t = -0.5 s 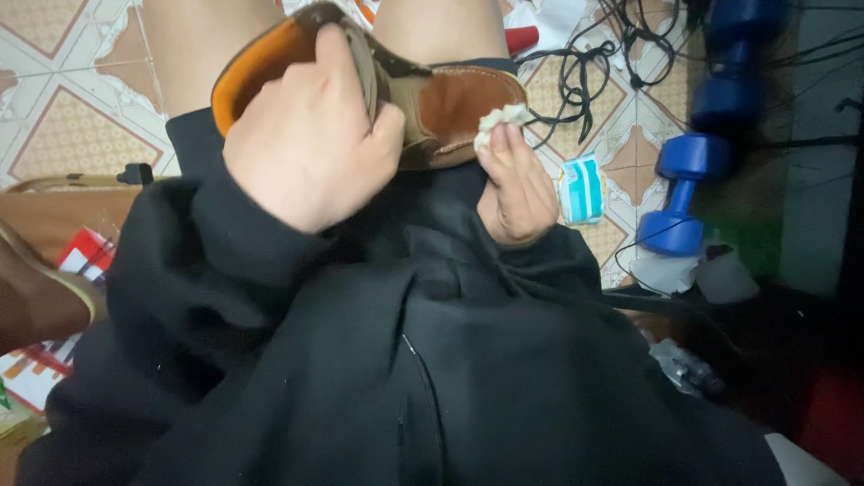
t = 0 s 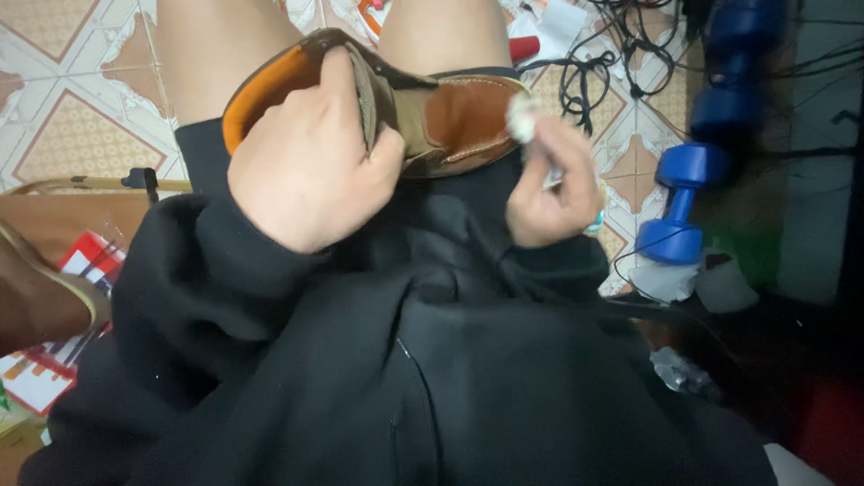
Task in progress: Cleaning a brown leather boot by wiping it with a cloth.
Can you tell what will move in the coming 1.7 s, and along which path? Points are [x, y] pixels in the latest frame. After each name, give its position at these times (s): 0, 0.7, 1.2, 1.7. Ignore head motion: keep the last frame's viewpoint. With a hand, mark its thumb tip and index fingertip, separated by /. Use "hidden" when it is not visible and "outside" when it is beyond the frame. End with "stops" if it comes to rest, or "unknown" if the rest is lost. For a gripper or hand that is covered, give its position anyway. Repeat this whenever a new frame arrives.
small white cloth: [522, 117] [495, 90] [486, 98] [463, 146]
right hand: [519, 142]/[519, 130] [502, 111]/[514, 92] [489, 113]/[506, 92] [484, 133]/[486, 119]

